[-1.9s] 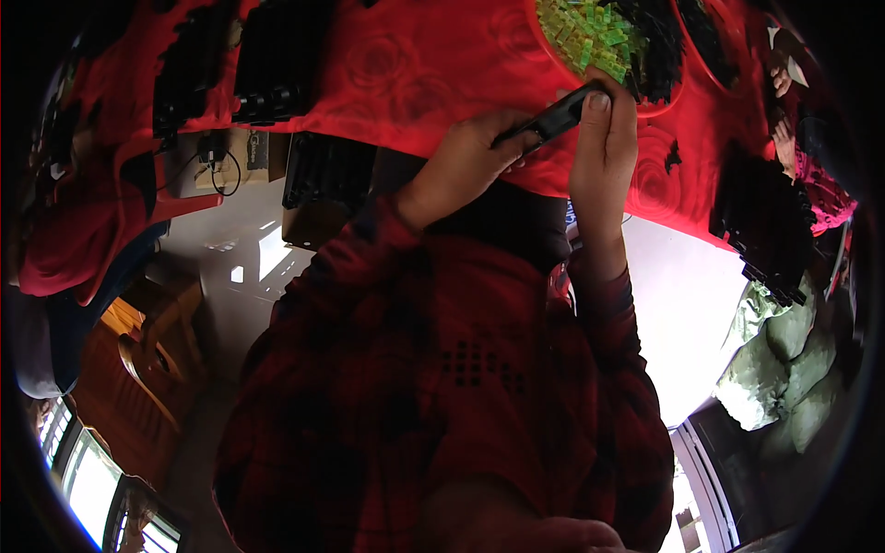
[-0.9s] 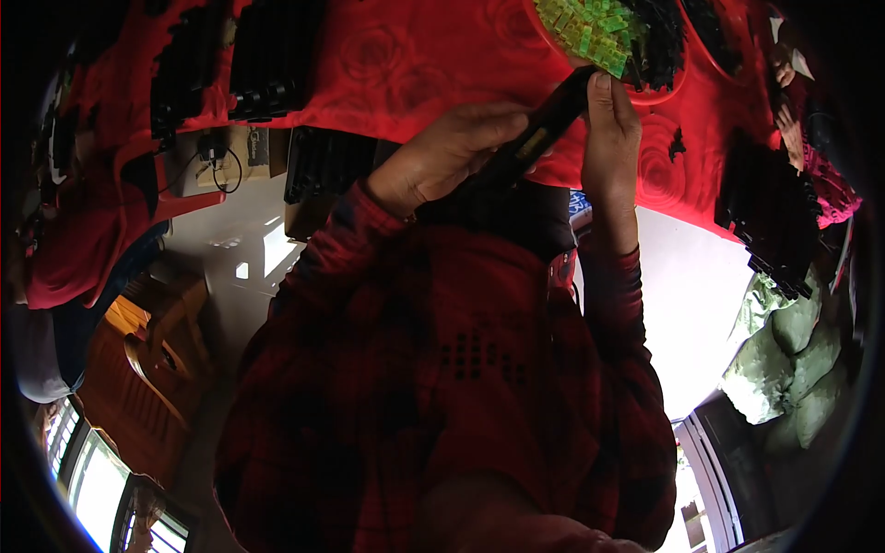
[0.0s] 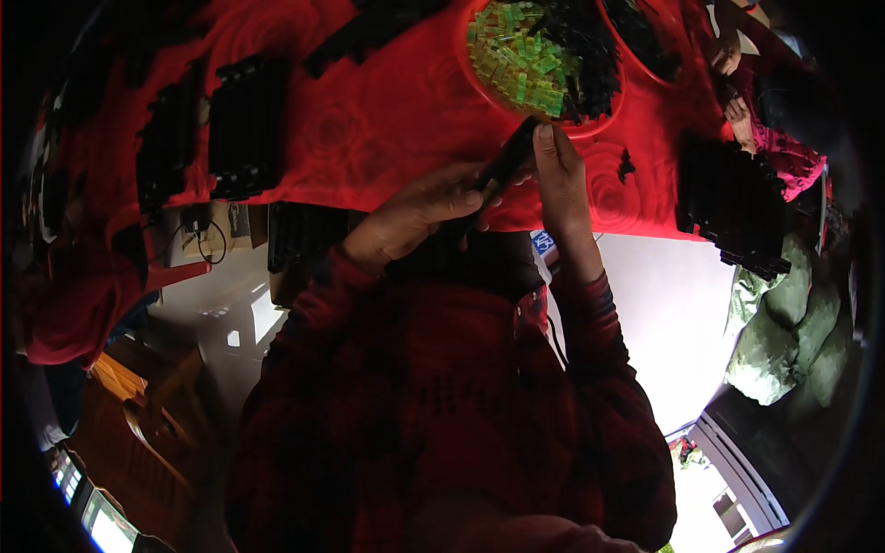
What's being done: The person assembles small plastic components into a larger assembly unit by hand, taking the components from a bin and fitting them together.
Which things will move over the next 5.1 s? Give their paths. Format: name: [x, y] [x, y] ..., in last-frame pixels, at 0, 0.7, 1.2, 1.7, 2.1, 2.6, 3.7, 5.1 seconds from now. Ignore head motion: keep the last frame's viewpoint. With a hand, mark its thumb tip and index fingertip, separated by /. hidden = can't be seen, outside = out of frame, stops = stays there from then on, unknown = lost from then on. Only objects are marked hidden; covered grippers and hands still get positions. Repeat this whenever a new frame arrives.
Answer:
long black plastic housing: [492, 180] [433, 127] [457, 158] [455, 163] [458, 164] [467, 176] [474, 187] [479, 187]
small black plastic strip: hidden hidden [572, 90] [557, 105] [543, 119] [492, 162] [484, 173] hidden
left hand: [483, 199]/[496, 177] [426, 127]/[463, 114] [451, 160]/[476, 152] [459, 173]/[475, 157] [453, 168]/[475, 159] [446, 168]/[485, 176] [456, 175]/[488, 188] [479, 193]/[488, 201]
right hand: [541, 124]/[520, 129] [519, 152]/[512, 145] [575, 113]/[583, 111] [587, 114]/[591, 112] [563, 130]/[553, 124] [514, 160]/[509, 152] [478, 168]/[482, 167] [495, 169]/[498, 164]

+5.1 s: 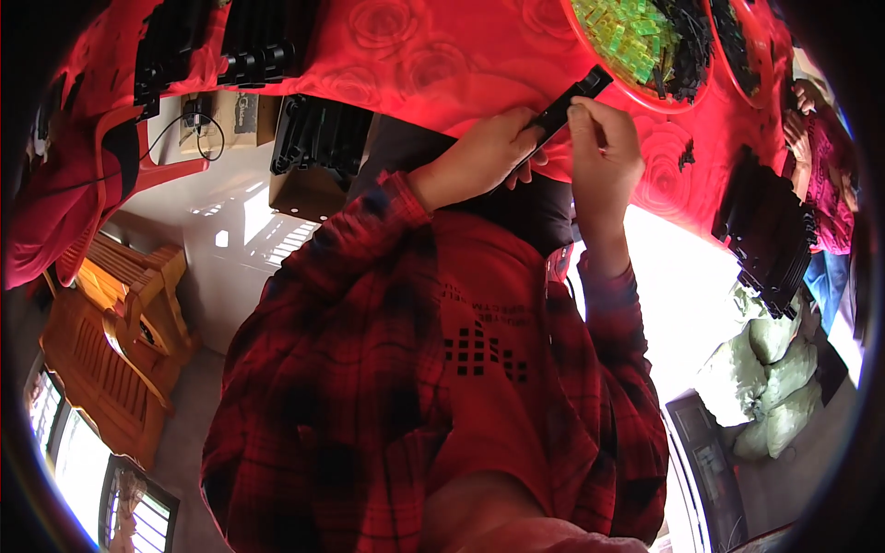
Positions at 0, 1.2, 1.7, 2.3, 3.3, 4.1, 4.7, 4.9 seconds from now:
long black plastic housing: [542, 124] [549, 127] [549, 132] [545, 140] [553, 134] [545, 139] [546, 154] [541, 144]
left hand: [540, 132]/[545, 142] [543, 136]/[533, 148] [540, 135]/[539, 149] [538, 140]/[539, 148] [533, 140]/[535, 138] [539, 147]/[542, 152] [538, 157]/[540, 163] [535, 145]/[534, 159]
right hand: [569, 111]/[572, 107] [562, 123]/[614, 96] [556, 134]/[617, 111] [549, 144]/[597, 135] [569, 135]/[621, 116] [559, 138]/[614, 118] [547, 167]/[598, 140] [557, 138]/[601, 116]

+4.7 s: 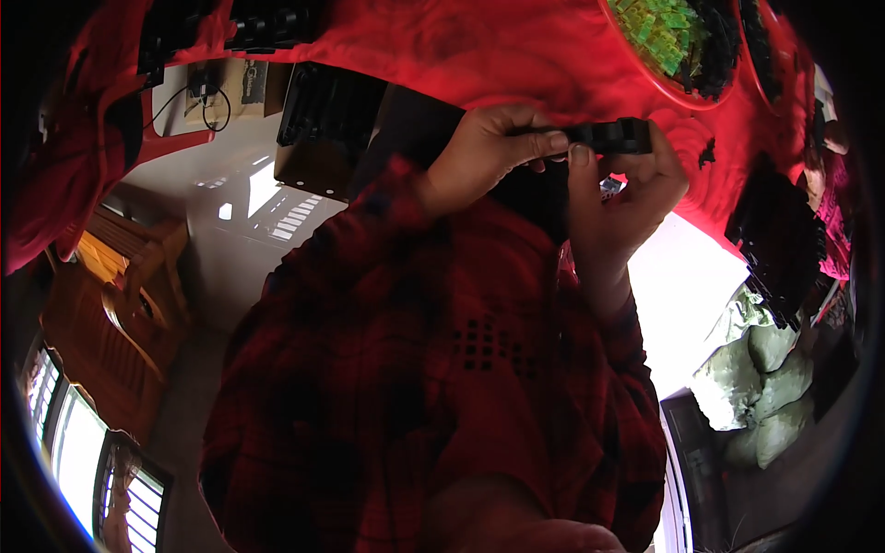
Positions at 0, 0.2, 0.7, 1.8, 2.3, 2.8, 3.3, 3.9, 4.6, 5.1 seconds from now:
long black plastic housing: [570, 138] [564, 128] [549, 123] [545, 77] [534, 67] [506, 75] [487, 103] [490, 123] [514, 143] [538, 173]
small black plastic strip: hidden hidden hidden hidden hidden [587, 89] [587, 89] [585, 102] [589, 145] [559, 187]
left hand: [561, 140]/[562, 147] [558, 128]/[554, 143] [541, 130]/[563, 129] [536, 67]/[558, 69] [531, 67]/[549, 67] [485, 73]/[512, 65] [462, 103]/[492, 92] [467, 128]/[494, 112] [490, 132]/[524, 125] [513, 154]/[550, 161]
right hand: [570, 151]/[624, 128] [582, 122]/[628, 105] [592, 97]/[621, 82] [500, 125]/[516, 103] [577, 128]/[589, 114] [595, 110]/[599, 97] [598, 91]/[605, 69] [593, 112]/[590, 84] [589, 161]/[583, 144] [580, 196]/[578, 179]

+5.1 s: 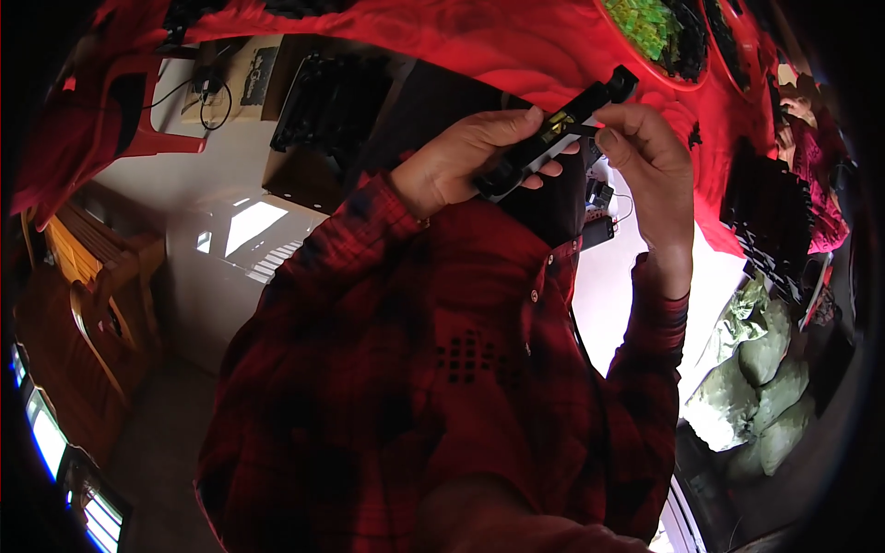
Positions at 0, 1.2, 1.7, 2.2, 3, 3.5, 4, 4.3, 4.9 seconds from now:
long black plastic housing: [556, 131] [558, 145] [549, 150] [542, 152] [537, 140] [543, 141] [548, 151] [547, 153] [538, 137]
small black plastic strip: [582, 130] [564, 138] hidden hidden hidden hidden hidden hidden hidden
left hand: [533, 108]/[564, 124] [536, 132]/[564, 131] [533, 135]/[554, 133] [537, 140]/[546, 144] [522, 151]/[527, 134] [526, 148]/[525, 144] [532, 157]/[531, 155] [535, 159]/[532, 156] [543, 136]/[532, 134]
right hand: [604, 133]/[599, 120] [569, 134]/[576, 133] [560, 131]/[569, 136] [546, 134]/[556, 141] [567, 130]/[584, 115] [556, 146]/[577, 134] [551, 163]/[587, 150] [553, 164]/[586, 155] [601, 145]/[608, 132]

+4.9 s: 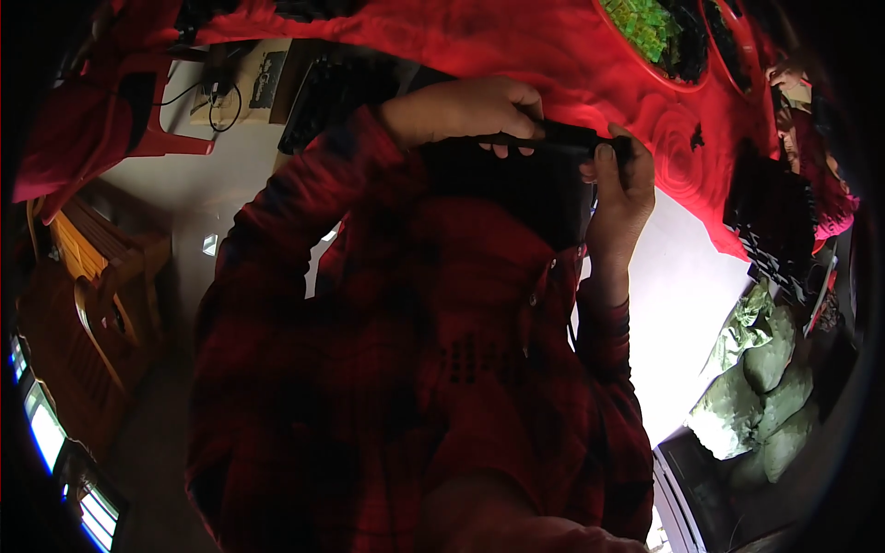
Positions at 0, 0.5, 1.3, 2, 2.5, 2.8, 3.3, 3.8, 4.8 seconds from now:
long black plastic housing: [542, 138] [575, 92] [572, 114] [584, 145] [591, 165] [584, 152] [568, 157] [570, 158] [569, 105]
left hand: [546, 137]/[536, 136] [502, 51]/[442, 13] [568, 125]/[567, 101] [572, 152]/[577, 146] [587, 164]/[585, 164] [578, 162]/[583, 152] [550, 164]/[559, 147] [554, 166]/[564, 149] [465, 58]/[542, 58]
right hand: [603, 146]/[611, 133] [632, 155]/[647, 146] [657, 127]/[666, 93] [635, 136]/[659, 107] [644, 164]/[668, 136] [655, 132]/[660, 108] [638, 141]/[637, 115] [635, 144]/[644, 118] [648, 166]/[645, 144]

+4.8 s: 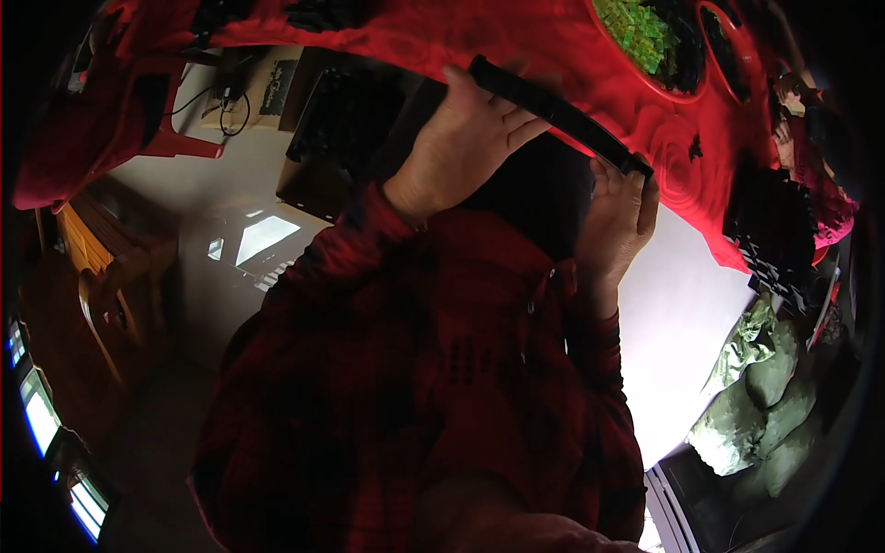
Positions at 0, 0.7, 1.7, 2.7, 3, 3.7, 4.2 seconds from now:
long black plastic housing: [561, 115] [543, 111] [563, 183] [553, 134] [560, 147] [538, 176] [542, 92]
left hand: [460, 70]/[536, 70] [533, 121]/[544, 115] [555, 196]/[544, 144] [537, 153]/[547, 134] [540, 160]/[546, 150] [527, 172]/[517, 163] [543, 94]/[518, 88]
right hand: [641, 174]/[639, 153] [533, 184]/[551, 150] [606, 201]/[636, 152] [622, 109]/[622, 92] [621, 117]/[624, 95] [562, 166]/[587, 140] [592, 99]/[596, 93]

